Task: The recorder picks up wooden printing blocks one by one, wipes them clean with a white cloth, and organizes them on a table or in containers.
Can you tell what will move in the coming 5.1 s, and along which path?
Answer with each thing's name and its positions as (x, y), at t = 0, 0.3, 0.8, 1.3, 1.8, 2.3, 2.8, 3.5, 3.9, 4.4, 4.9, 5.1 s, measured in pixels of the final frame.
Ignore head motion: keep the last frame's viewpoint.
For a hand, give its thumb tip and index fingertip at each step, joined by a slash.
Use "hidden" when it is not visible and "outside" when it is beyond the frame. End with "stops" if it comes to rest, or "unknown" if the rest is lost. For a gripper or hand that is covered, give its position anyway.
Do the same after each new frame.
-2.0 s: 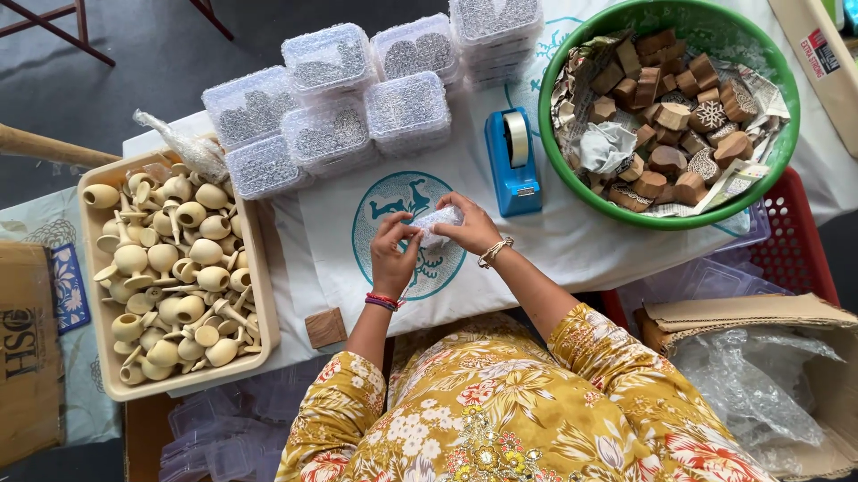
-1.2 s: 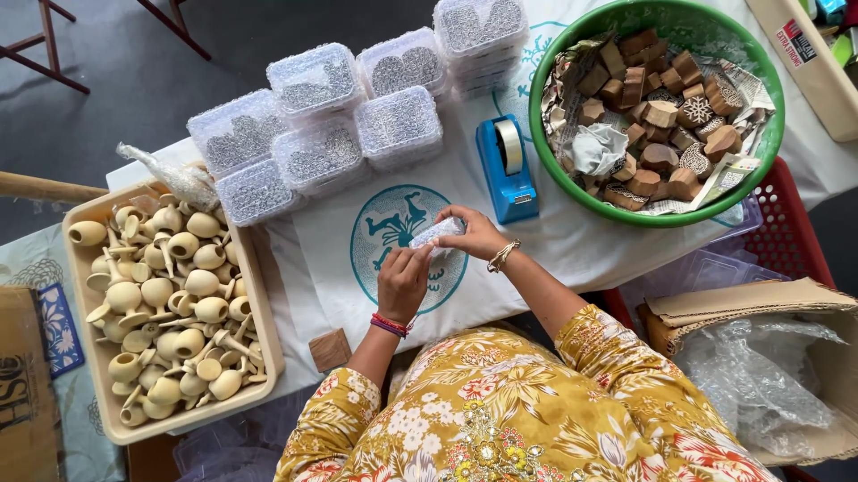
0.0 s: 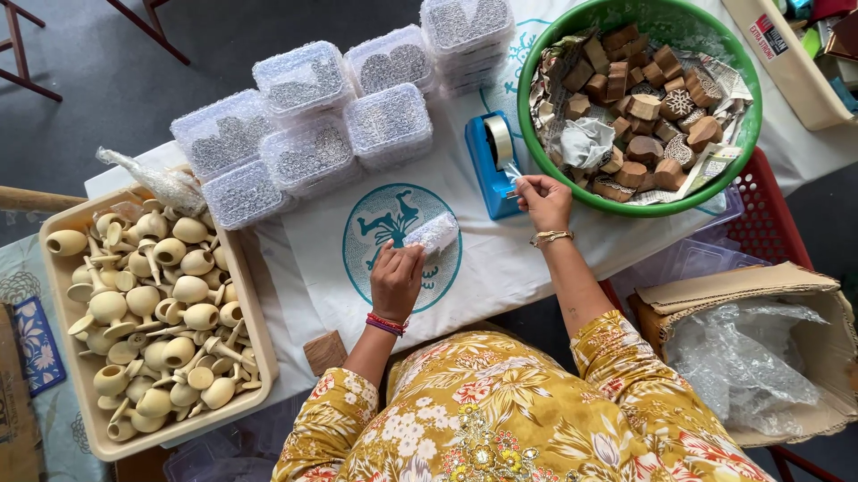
strip of clear tape: (512, 171) (513, 188) (516, 198) (522, 211) (423, 241) hidden hidden hidden hidden hidden hidden hidden
left hand: (423, 254)/(421, 248) (424, 252)/(422, 247) (423, 252)/(422, 247) (422, 250)/(418, 238) (422, 252)/(414, 235) (424, 253)/(416, 238) (426, 248)/(424, 228) (404, 239)/(408, 229) (419, 243)/(405, 234) (418, 242)/(406, 237) (427, 256)/(410, 223) (424, 261)/(421, 234)
right hand: (519, 178)/(519, 178) (519, 196)/(519, 197) (517, 200)/(520, 205) (518, 208)/(522, 211) (428, 242)/(428, 240) (424, 236)/(436, 219) (434, 242)/(442, 232) (427, 243)/(440, 238) (427, 247)/(439, 245) (430, 246)/(445, 241) (442, 252)/(452, 242) (478, 229)/(474, 231)

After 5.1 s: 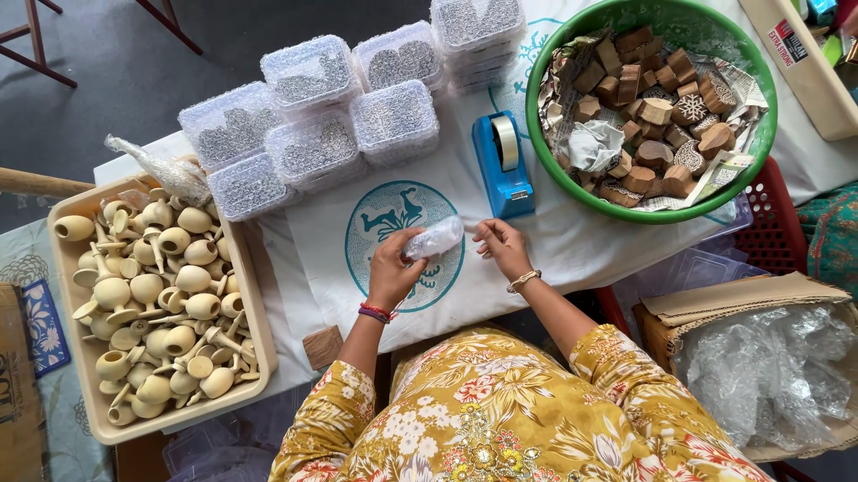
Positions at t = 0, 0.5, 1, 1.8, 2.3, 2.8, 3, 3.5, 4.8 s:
bubble-wrapped plastic box: (434, 238) (445, 237) (425, 247) (419, 255) (388, 273) (247, 212) (239, 190) (246, 186) (231, 174)
white wiping cloth: (594, 145) (594, 145) (594, 145) (594, 145) (594, 145) (594, 145) (594, 145) (594, 145) (410, 261)
left hand: (426, 258)/(424, 231) (400, 249)/(387, 222) (396, 243)/(387, 225) (386, 246)/(390, 235) (367, 260)/(373, 255) (201, 218)/(222, 215) (196, 191)/(200, 199) (197, 175)/(202, 186) (397, 253)/(411, 231)
right hand: (480, 227)/(477, 229) (471, 239)/(467, 211) (446, 264)/(451, 232) (458, 244)/(447, 236) (418, 305)/(387, 234) (349, 261)/(322, 202) (390, 265)/(375, 226) (425, 262)/(418, 232) (438, 269)/(429, 235)

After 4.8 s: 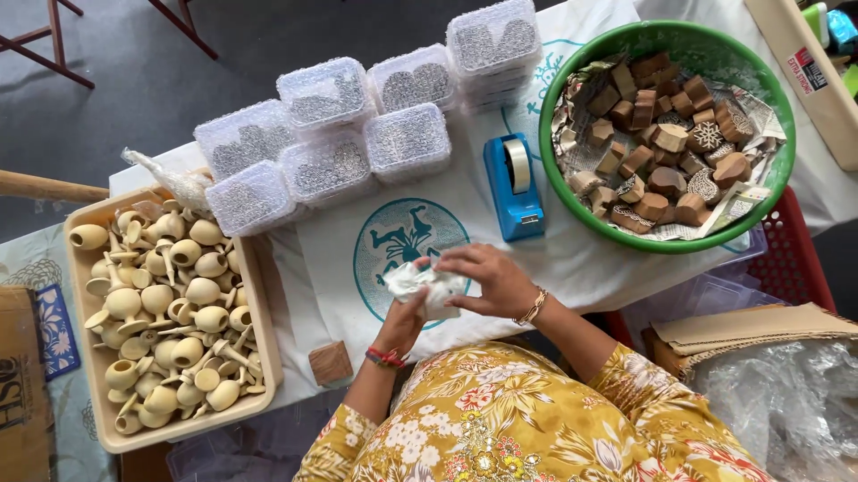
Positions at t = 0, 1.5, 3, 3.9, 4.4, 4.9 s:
white wiping cloth: (424, 287) (399, 303) (396, 307) (401, 312) stops
newspaper scrap: (586, 158) (618, 140) (566, 138) hidden hidden hidden
left hand: (411, 281)/(426, 257) (406, 317)/(388, 282) (404, 319)/(386, 288) (406, 318)/(390, 294) stops
right hand: (451, 298)/(443, 265) (596, 146)/(615, 139) (613, 158)/(631, 138) (530, 194)/(528, 179) (635, 167)/(669, 146) (629, 164)/(659, 144)

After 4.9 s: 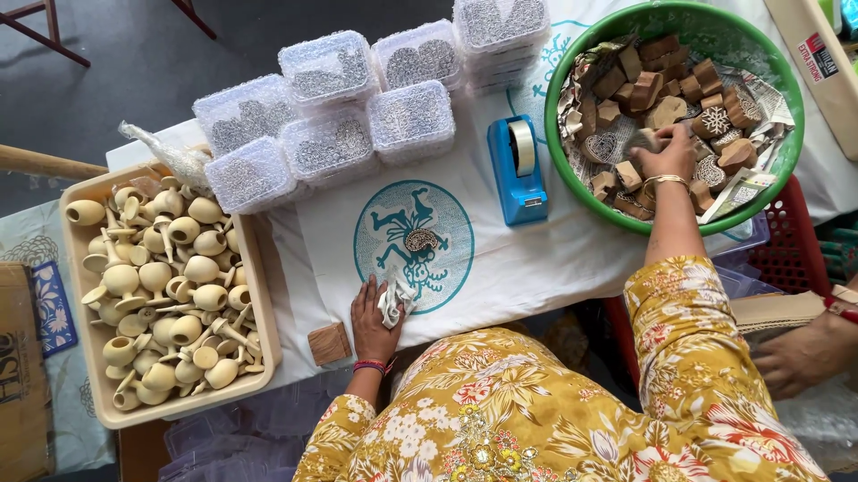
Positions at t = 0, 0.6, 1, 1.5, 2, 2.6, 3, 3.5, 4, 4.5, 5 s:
white wiping cloth: (395, 300) (396, 301) (399, 297) (399, 300) (397, 302) (398, 300) (403, 303) (406, 304) (425, 302) (505, 288) (488, 257)
paisley carved wooden block: (422, 240) (422, 240) (422, 240) (422, 240) (422, 240) (422, 240) (422, 240) (422, 240) (422, 240) (430, 243) (424, 259)
leaf-shaped carved wooden block: (602, 147) (585, 157) (576, 153) (448, 220) (449, 219) (449, 219) (449, 222) (459, 231) stops
round carved wooden block: (645, 141) hidden hidden hidden hidden hidden (622, 184) stops
left hand: (400, 305)/(384, 282) (399, 307)/(383, 282) (403, 306)/(387, 282) (403, 305)/(386, 281) (404, 305)/(388, 282) (403, 304)/(385, 283) (406, 308)/(390, 287) (414, 311)/(396, 290) (438, 319)/(432, 292) (440, 254)/(427, 216) (428, 263)/(426, 239)
right hand: (628, 155)/(659, 135) (581, 164)/(604, 133) (572, 173)/(588, 133) (446, 225)/(458, 201) (427, 254)/(406, 245) (545, 182)/(550, 158) (451, 243)/(439, 211) (430, 278)/(408, 250) (429, 317)/(412, 297) (511, 304)/(495, 285) (497, 272)/(487, 246)

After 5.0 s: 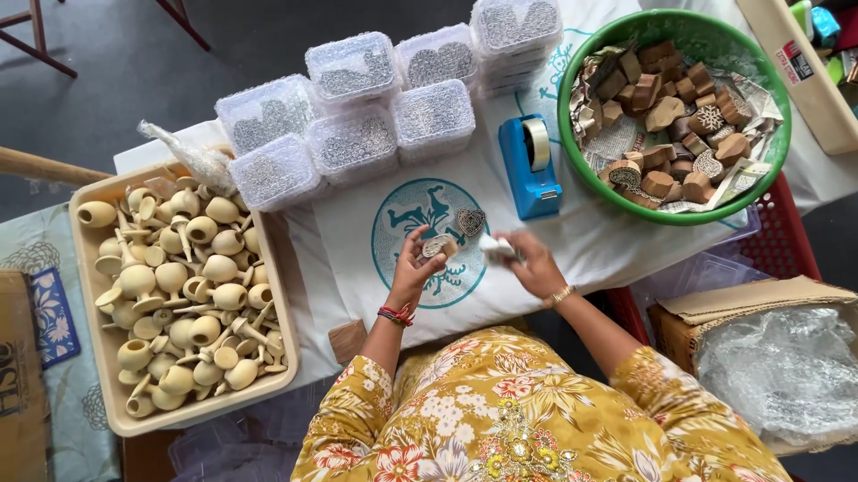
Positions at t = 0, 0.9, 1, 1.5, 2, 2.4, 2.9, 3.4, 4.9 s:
white wiping cloth: (497, 246) (420, 267) (417, 251) (421, 237) (421, 246) (419, 240) (429, 249) (425, 268) (407, 274)
paisley carved wooden block: (438, 246) (428, 272) (427, 275) (424, 265) (413, 266) stops
left hand: (439, 253)/(435, 231) (394, 243)/(422, 248) (399, 248)/(420, 245) (394, 244)/(418, 237) (382, 242)/(407, 249) (383, 245)/(403, 245) (383, 244)/(405, 246) (381, 250)/(409, 255) (381, 258)/(411, 260)
right hand: (506, 260)/(496, 235) (429, 280)/(417, 268) (429, 265)/(417, 253) (432, 252)/(423, 240) (427, 267)/(423, 256) (420, 259)/(422, 251) (426, 265)/(424, 255) (423, 285)/(419, 276) (407, 292)/(403, 284)

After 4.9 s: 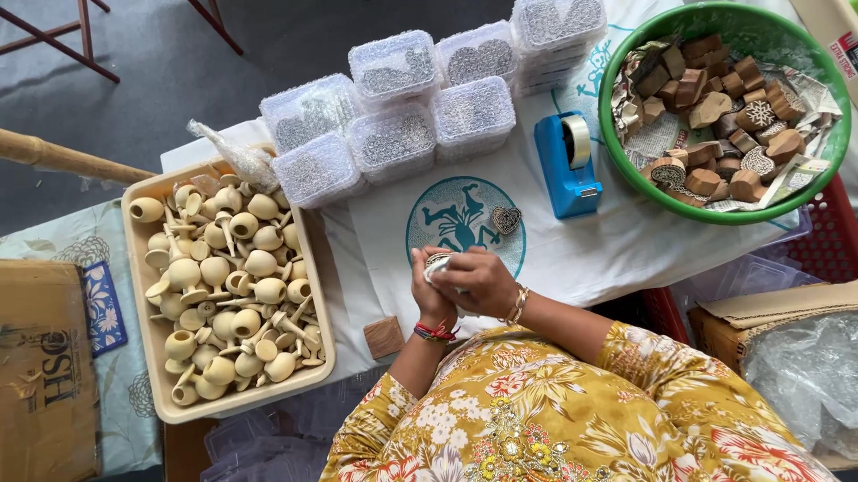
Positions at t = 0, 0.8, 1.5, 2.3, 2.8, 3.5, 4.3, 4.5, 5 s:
white wiping cloth: (437, 269) (448, 257) (449, 257) (452, 254) (456, 251) (463, 224) (443, 239) (469, 254) (468, 231)
paisley carved wooden block: (437, 261) (444, 256) (444, 253) (440, 246) (444, 251) (455, 244) (449, 256) (448, 242) (460, 235)
left hand: (410, 254)/(439, 257) (422, 244)/(449, 250) (429, 240)/(448, 244) (406, 230)/(435, 231) (414, 231)/(445, 236) (425, 222)/(445, 228) (413, 235)/(438, 238) (428, 233)/(445, 225) (470, 244)/(466, 225)
right hand: (438, 288)/(434, 279) (449, 277)/(444, 269) (451, 276)/(448, 264) (457, 274)/(446, 265) (463, 269)/(451, 250) (466, 244)/(454, 225) (452, 259)/(437, 244) (458, 232)/(450, 216) (465, 229)/(458, 217)

